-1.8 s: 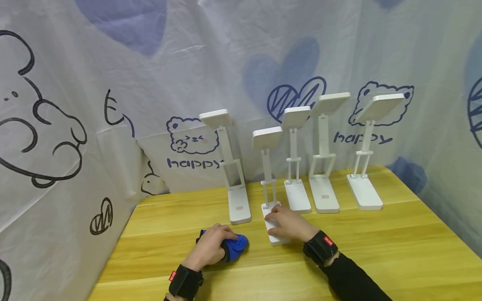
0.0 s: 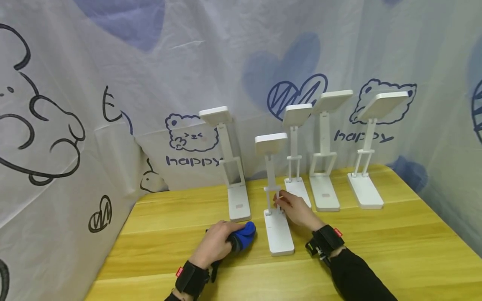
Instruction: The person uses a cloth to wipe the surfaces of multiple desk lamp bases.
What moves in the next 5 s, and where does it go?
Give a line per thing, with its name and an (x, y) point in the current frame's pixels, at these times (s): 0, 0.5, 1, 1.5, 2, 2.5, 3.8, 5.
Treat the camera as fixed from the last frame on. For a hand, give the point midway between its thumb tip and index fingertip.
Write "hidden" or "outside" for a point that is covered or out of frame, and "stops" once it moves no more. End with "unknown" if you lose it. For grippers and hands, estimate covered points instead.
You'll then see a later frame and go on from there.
blue and dark gray cloth: (240, 238) (264, 224) (275, 224) (279, 228) (281, 243) (270, 238) (282, 244) (275, 225)
left hand: (239, 225) (257, 216) (269, 216) (275, 223) (273, 236) (264, 231) (274, 235) (270, 220)

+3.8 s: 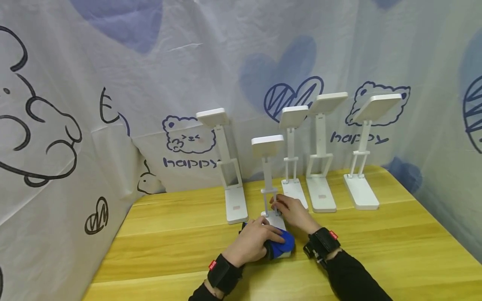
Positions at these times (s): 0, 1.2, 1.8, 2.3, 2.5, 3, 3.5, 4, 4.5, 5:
blue and dark gray cloth: (279, 245) (272, 226) (277, 244) (263, 246) (263, 238) (267, 226) (274, 229) (276, 238) (268, 249) (263, 236)
left hand: (271, 236) (267, 221) (270, 236) (258, 236) (258, 228) (262, 218) (269, 222) (269, 229) (262, 239) (257, 227)

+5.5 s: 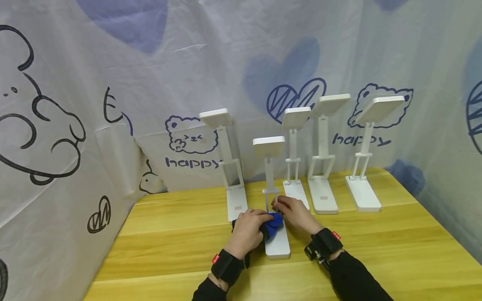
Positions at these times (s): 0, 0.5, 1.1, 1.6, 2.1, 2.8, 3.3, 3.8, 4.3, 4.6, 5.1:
blue and dark gray cloth: (270, 227) (279, 234) (271, 249) (265, 236) (270, 226) (281, 237) (270, 248) (259, 245) (264, 230) (272, 227) (278, 232)
left hand: (264, 218) (274, 227) (264, 238) (258, 225) (263, 218) (275, 229) (261, 238) (252, 235) (260, 222) (267, 220) (274, 226)

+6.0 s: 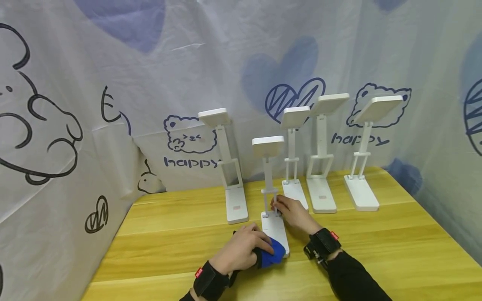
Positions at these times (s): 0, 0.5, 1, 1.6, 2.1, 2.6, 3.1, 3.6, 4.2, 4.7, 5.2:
blue and dark gray cloth: (268, 255) (250, 245) (243, 240) stops
small white folding desk lamp: (269, 191) (269, 191) (270, 191) (269, 190) (269, 190) (268, 186) (267, 178) (264, 170) (263, 163) stops
left hand: (260, 246) (244, 235) (241, 229) (239, 227) (239, 228) (240, 230) (240, 230) (240, 231) stops
right hand: (270, 202) (270, 202) (272, 214) (264, 236) (265, 238) (265, 231) (263, 222) (260, 211) (259, 203) (258, 196) (276, 190)

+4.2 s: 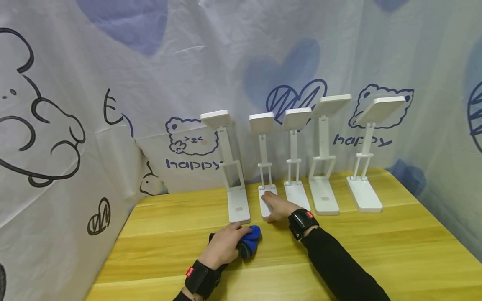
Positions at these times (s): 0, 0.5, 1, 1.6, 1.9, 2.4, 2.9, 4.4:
small white folding desk lamp: (294, 161) (294, 161) (294, 161) (294, 160) (294, 163) (296, 170) (295, 175) (298, 185)
right hand: (261, 204) (260, 198) (278, 192) (283, 196) (284, 198) (285, 207) (285, 214) (295, 182)

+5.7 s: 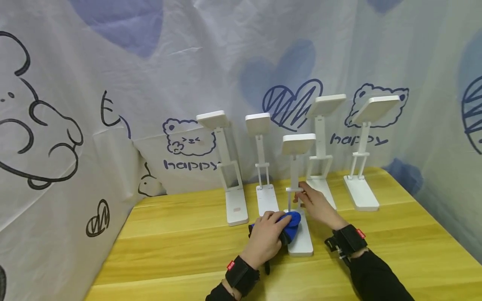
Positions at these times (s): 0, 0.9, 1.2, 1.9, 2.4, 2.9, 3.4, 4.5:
blue and dark gray cloth: (288, 227) (296, 231) (294, 240) (296, 232) (296, 226) (303, 250) (289, 242) (301, 230)
left hand: (280, 220) (290, 224) (288, 232) (290, 223) (292, 221) (295, 242) (281, 235) (297, 225)

